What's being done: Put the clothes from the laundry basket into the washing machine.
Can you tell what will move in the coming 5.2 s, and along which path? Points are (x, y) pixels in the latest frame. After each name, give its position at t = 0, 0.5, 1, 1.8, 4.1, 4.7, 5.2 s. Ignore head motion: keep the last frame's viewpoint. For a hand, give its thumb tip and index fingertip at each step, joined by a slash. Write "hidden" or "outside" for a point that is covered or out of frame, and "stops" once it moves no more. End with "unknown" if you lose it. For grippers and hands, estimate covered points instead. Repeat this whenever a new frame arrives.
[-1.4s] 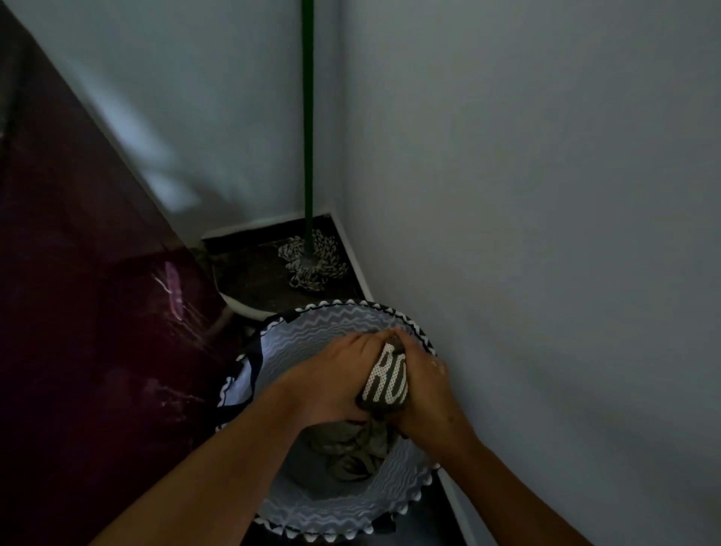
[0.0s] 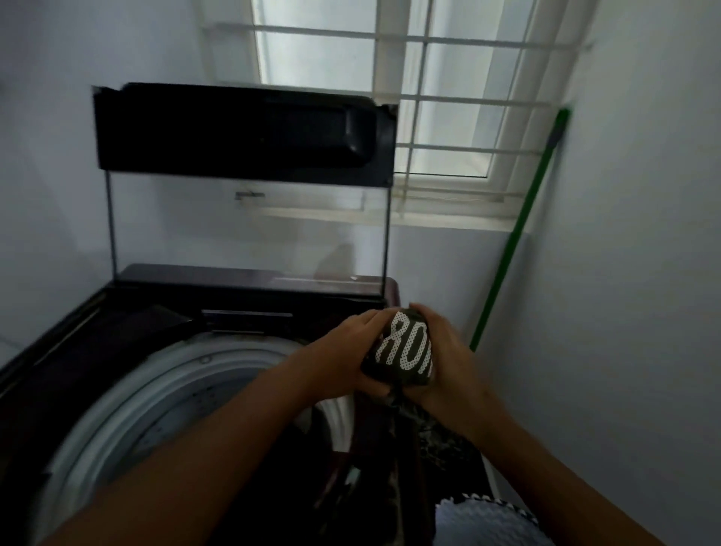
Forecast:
dark olive shirt with white lettering: (400, 351) (229, 394) (212, 476) (239, 496) stops
left hand: (384, 392)/(402, 309) (225, 428)/(250, 361) (204, 485)/(215, 445) (310, 352)/(304, 319) unknown
right hand: (385, 381)/(399, 305) (228, 415)/(239, 354) (216, 507)/(241, 440) (335, 357)/(347, 338) unknown

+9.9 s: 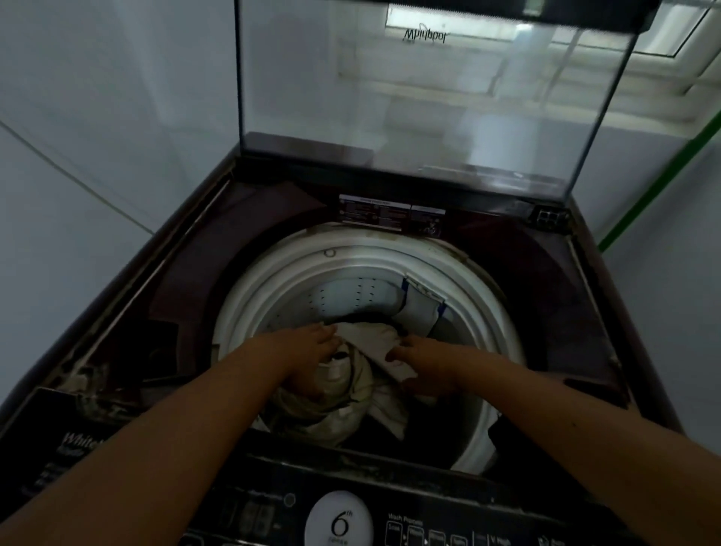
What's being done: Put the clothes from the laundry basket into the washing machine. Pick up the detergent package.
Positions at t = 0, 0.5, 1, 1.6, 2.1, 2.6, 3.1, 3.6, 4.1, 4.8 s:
pale green patterned sheet: (344, 381) (374, 383) stops
left hand: (327, 391)/(344, 329) (389, 365)/(360, 288) (375, 274)/(336, 276) outside unknown
right hand: (397, 381)/(383, 352) (391, 354)/(386, 305) (417, 331)/(414, 320) (474, 69)/(479, 75) unknown

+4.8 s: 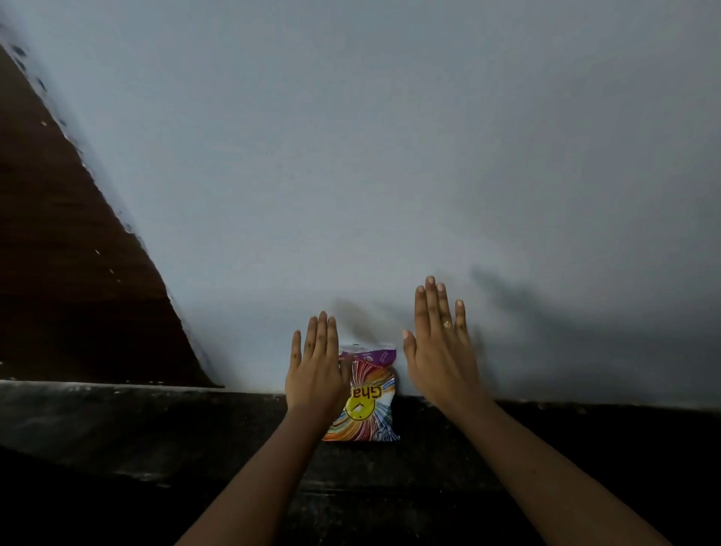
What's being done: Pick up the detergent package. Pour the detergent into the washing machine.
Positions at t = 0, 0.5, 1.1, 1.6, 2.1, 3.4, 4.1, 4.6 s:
colorful Ghadi detergent packet: (363, 394) (363, 394) (361, 393) (368, 376) (430, 203) hidden hidden hidden
left hand: (350, 351)/(328, 311) (360, 410)/(317, 373) (362, 426)/(349, 391) (368, 409)/(356, 377) (408, 261)/(394, 235) unknown
right hand: (407, 329)/(425, 293) (386, 388)/(406, 366) (388, 383)/(383, 380) (401, 364)/(394, 367) (496, 207)/(483, 209) unknown

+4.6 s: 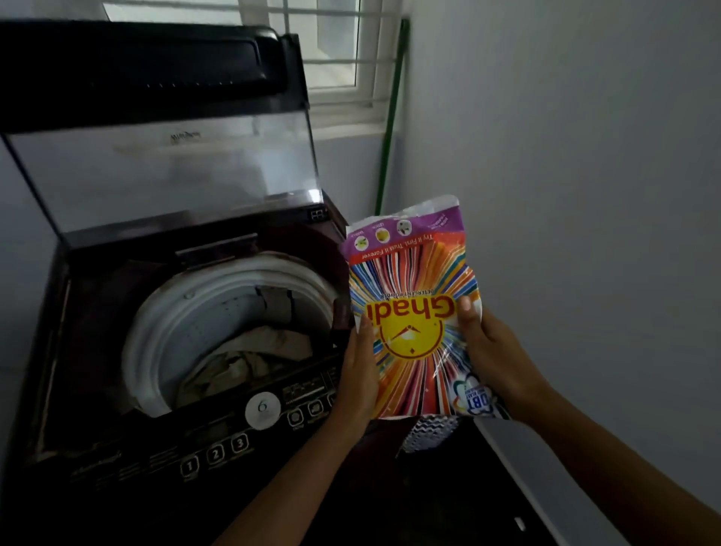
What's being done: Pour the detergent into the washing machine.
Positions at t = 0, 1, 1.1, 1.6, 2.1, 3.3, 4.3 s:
colorful Ghadi detergent packet: (415, 312) (429, 343) (424, 339) (415, 345) (411, 345) (406, 335) (409, 335)
left hand: (368, 315)/(369, 306) (378, 330)/(377, 320) (377, 324)/(375, 317) (372, 328)/(381, 324) (367, 333)/(384, 331) (370, 323)/(396, 332) (374, 322)/(400, 333)
right hand: (459, 296)/(428, 305) (454, 300)/(439, 295) (449, 296)/(436, 293) (436, 296)/(426, 309) (429, 295)/(423, 309) (417, 282)/(419, 305) (423, 282)/(424, 304)

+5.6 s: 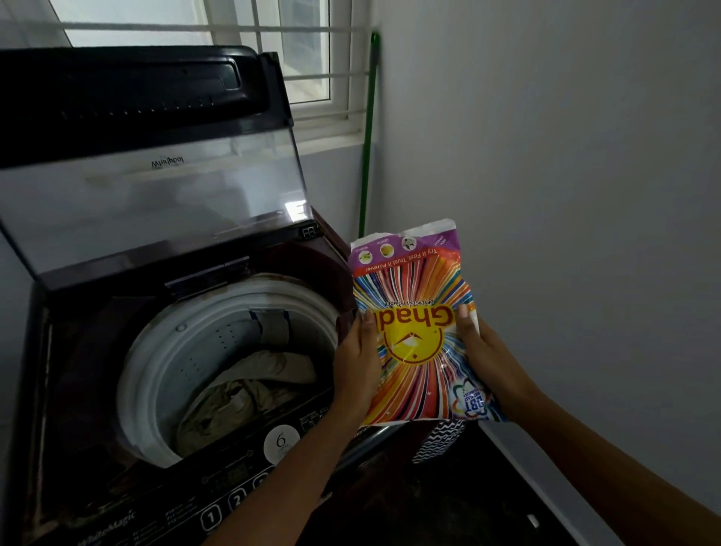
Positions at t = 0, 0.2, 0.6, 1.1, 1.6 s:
colorful Ghadi detergent packet: (415, 324) (406, 309) (379, 275) (325, 233) (248, 195)
left hand: (371, 311)/(373, 304) (363, 302)/(356, 287) (330, 273)/(323, 250) (268, 241)/(255, 212) (186, 206)/(166, 177)
right hand: (456, 304)/(429, 319) (452, 290)/(423, 292) (423, 255)/(395, 255) (371, 216)/(334, 222) (297, 169)/(260, 178)

